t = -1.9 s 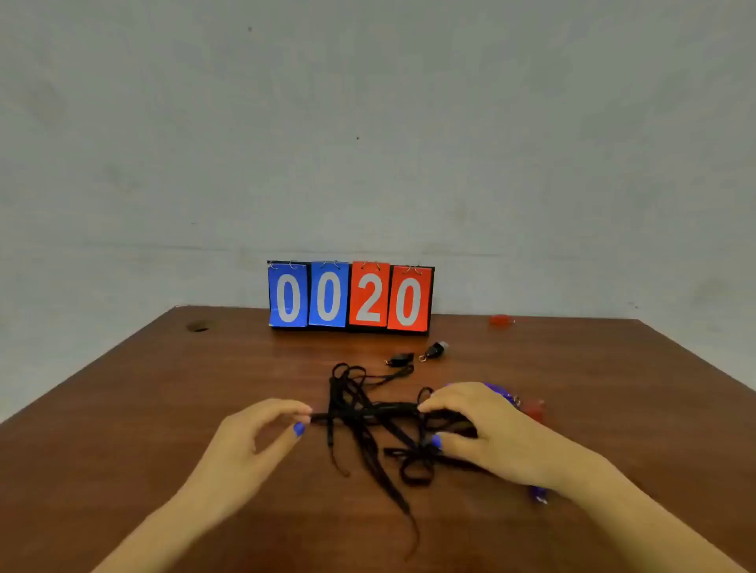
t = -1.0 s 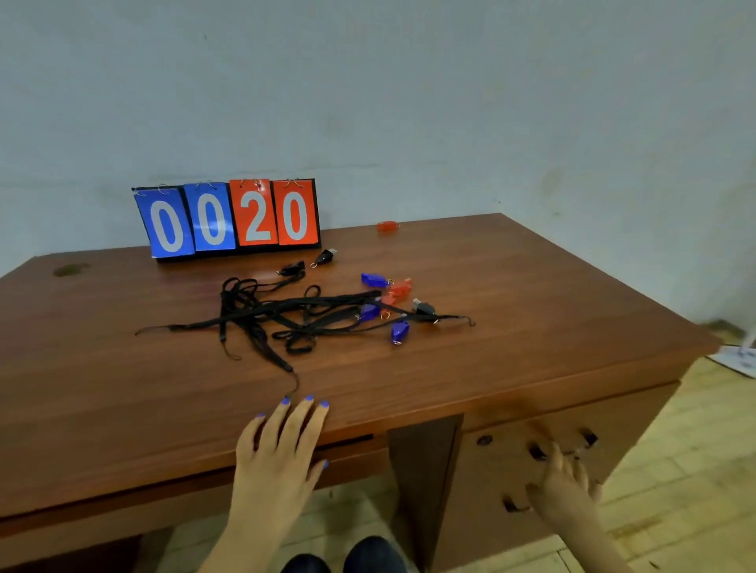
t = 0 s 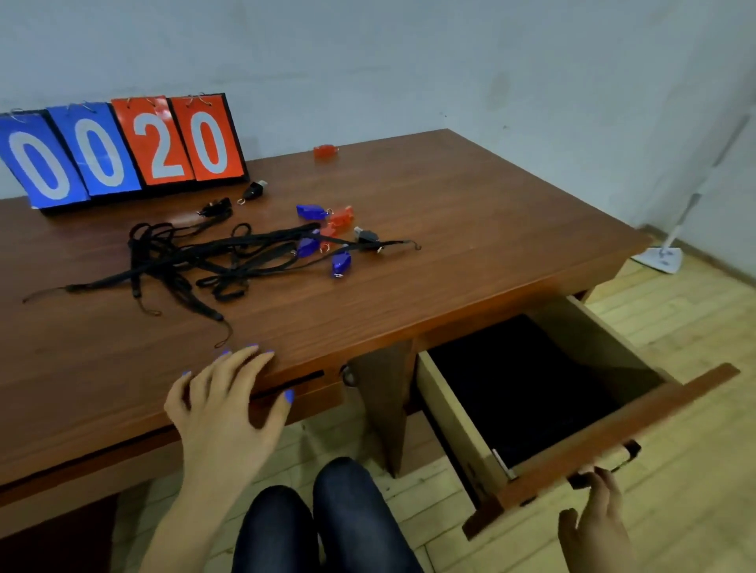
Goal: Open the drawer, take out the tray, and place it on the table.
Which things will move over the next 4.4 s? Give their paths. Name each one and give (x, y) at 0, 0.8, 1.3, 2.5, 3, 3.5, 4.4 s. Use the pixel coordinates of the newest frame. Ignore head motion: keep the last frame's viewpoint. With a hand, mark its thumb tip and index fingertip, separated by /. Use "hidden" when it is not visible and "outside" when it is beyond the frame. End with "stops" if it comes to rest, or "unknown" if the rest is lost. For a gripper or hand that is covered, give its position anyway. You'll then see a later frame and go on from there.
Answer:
wooden desk drawer: (555, 408) (585, 486) stops
black plastic tray: (520, 388) (520, 388) (548, 439) (639, 423) (413, 388) (197, 354) (205, 299)
left hand: (287, 394)/(269, 357) (478, 484)/(511, 456) (484, 502)/(522, 473) (422, 349)/(406, 314) unknown
right hand: (567, 526)/(572, 489) outside (510, 501)/(540, 515) (727, 354)/outside unknown

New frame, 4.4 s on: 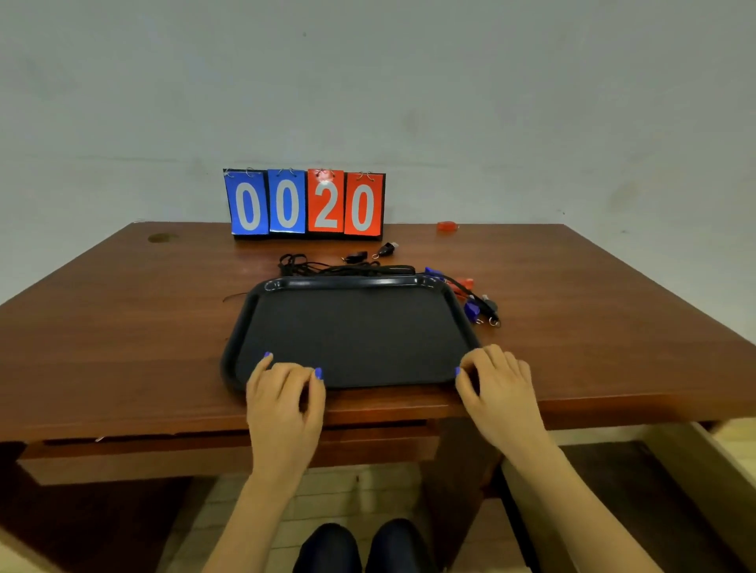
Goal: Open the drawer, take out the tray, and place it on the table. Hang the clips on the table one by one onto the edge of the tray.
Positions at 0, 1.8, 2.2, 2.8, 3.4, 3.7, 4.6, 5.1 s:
wooden desk drawer: (638, 496) hidden (652, 476) hidden hidden hidden hidden hidden
blue whistle clip: (433, 274) (433, 274) (433, 274) (433, 274) (433, 274) (433, 274) (425, 231) (298, 281)
red whistle clip: (464, 285) (464, 285) (464, 285) (464, 285) (459, 282) (457, 280) (467, 249) (332, 263)
left hand: (314, 370)/(315, 380) (607, 319)/(583, 333) (434, 329)/(410, 339) (293, 295)/(292, 304) (323, 300)/(319, 284) (353, 264)/(354, 263) (424, 228)/(430, 214) (293, 287)/(310, 264)

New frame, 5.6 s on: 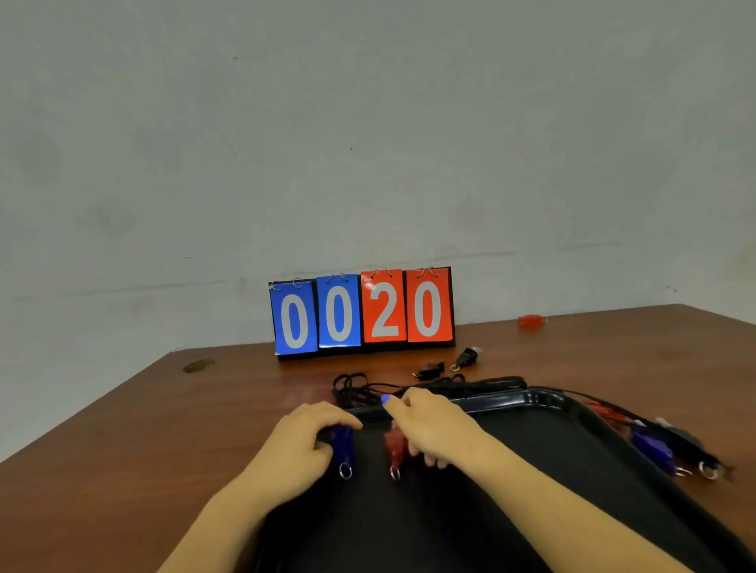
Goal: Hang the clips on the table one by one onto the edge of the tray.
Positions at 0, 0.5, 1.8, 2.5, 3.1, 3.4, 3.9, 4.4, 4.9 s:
blue whistle clip: (343, 447) (332, 458) (343, 438) (345, 435) stops
red whistle clip: (395, 447) (386, 460) (397, 434) (384, 438) (376, 437) (379, 436) (377, 435) (381, 430) (381, 430)
left hand: (320, 441)/(365, 425) (346, 433)/(354, 422) (335, 411)/(345, 398) (357, 424)/(361, 395) (352, 419)/(358, 393) (351, 418)/(356, 392) (334, 403)/(340, 375) (349, 405)/(377, 401) (516, 402)/(532, 391)
right hand: (383, 396)/(399, 423) (372, 437)/(380, 435) (387, 409)/(397, 399) (378, 429)/(372, 410) (371, 438)/(356, 416) (376, 438)/(360, 415) (376, 437)/(358, 414) (497, 306)/(480, 300) (652, 440)/(630, 418)

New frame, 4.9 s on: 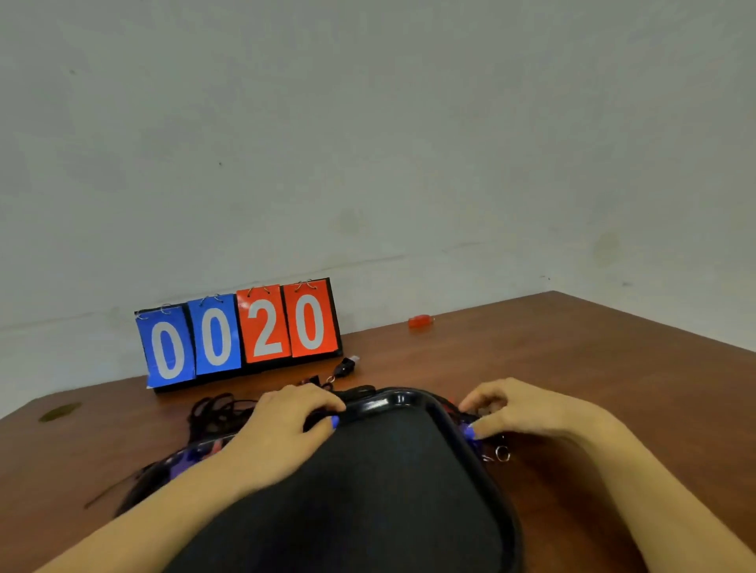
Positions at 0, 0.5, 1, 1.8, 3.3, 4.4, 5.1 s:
red whistle clip: hidden (445, 400) (450, 387) (450, 378) (472, 371) hidden (243, 461)
black whistle clip: (500, 426) (500, 426) (500, 426) (495, 376) (488, 378) (364, 388) (311, 436)
left hand: (339, 414)/(356, 401) (401, 390)/(400, 403) (461, 390)/(453, 378) (441, 371)/(439, 375) (474, 358)/(469, 386) (254, 438)/(271, 426) (196, 442)/(227, 426)
right hand: (462, 433)/(456, 412) (485, 399)/(469, 388) (503, 384)/(497, 364) (483, 374)/(479, 355) (476, 375)/(472, 345) (355, 399)/(348, 367) (302, 429)/(303, 412)

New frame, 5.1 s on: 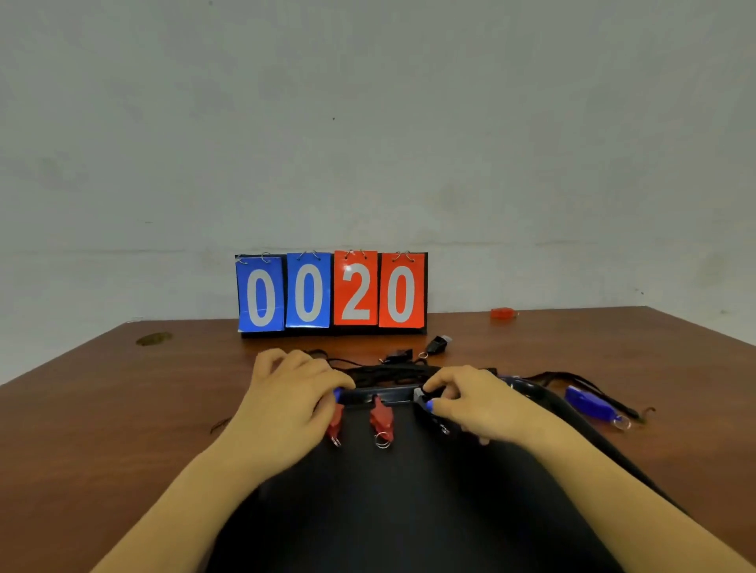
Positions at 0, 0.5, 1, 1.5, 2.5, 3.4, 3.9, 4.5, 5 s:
black plastic tray: (431, 490) (431, 490) (431, 490) (431, 490) (431, 490) (431, 490) (440, 469) (445, 491) (431, 519)
black whistle clip: (430, 408) (418, 414) (414, 411) (410, 414) (398, 415) (409, 432) stops
left hand: (340, 391)/(362, 382) (383, 426)/(392, 392) (384, 421)/(397, 387) (348, 395)/(347, 379) (361, 398)/(377, 370) (341, 411)/(355, 411) (340, 397)/(348, 395) (312, 394)/(322, 379) (314, 405)/(329, 404)
right hand: (425, 400)/(418, 383) (412, 409)/(398, 392) (407, 409)/(392, 389) (394, 393)/(382, 387) (398, 409)/(383, 392) (422, 392)/(408, 374) (534, 407)/(541, 403) (585, 429)/(578, 420) (588, 445)/(621, 460)

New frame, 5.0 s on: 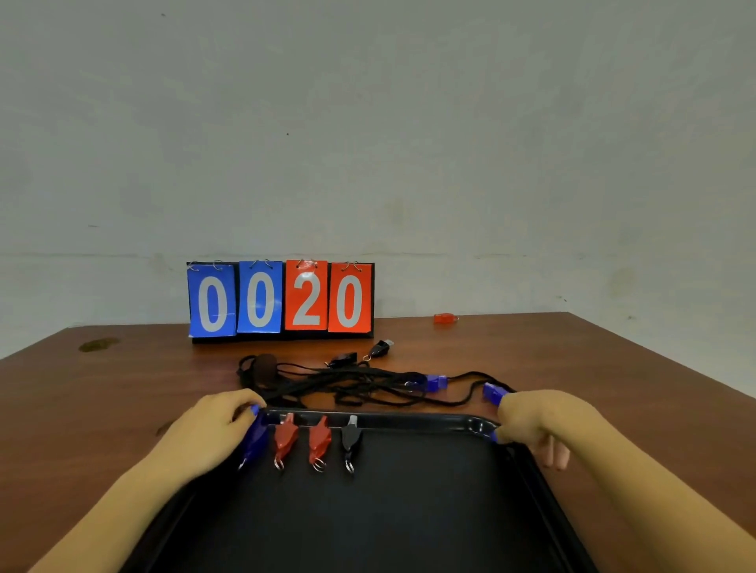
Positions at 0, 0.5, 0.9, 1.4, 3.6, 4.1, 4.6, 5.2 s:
black plastic tray: (360, 502) (354, 489) (357, 480) stops
blue whistle clip: (495, 395) (495, 395) (495, 395) (495, 395) (497, 390) (483, 376) (492, 358) (489, 348)
blue whistle clip: (432, 383) (432, 383) (432, 383) (432, 383) (432, 383) (432, 383) (432, 383) (443, 354)
bunch of black lanyards: (343, 383) (331, 382) (314, 380) (280, 378) (324, 369) stops
left hand: (257, 406)/(272, 405) (239, 406)/(257, 416) (239, 408)/(257, 421) (238, 409)/(254, 421) unknown
right hand: (491, 433)/(518, 444) (411, 373)/(435, 410) (368, 377)/(388, 434) (274, 409)/(304, 414) (492, 406)/(494, 387) (488, 376)/(484, 368) (493, 352)/(487, 343) (482, 345)/(479, 339)

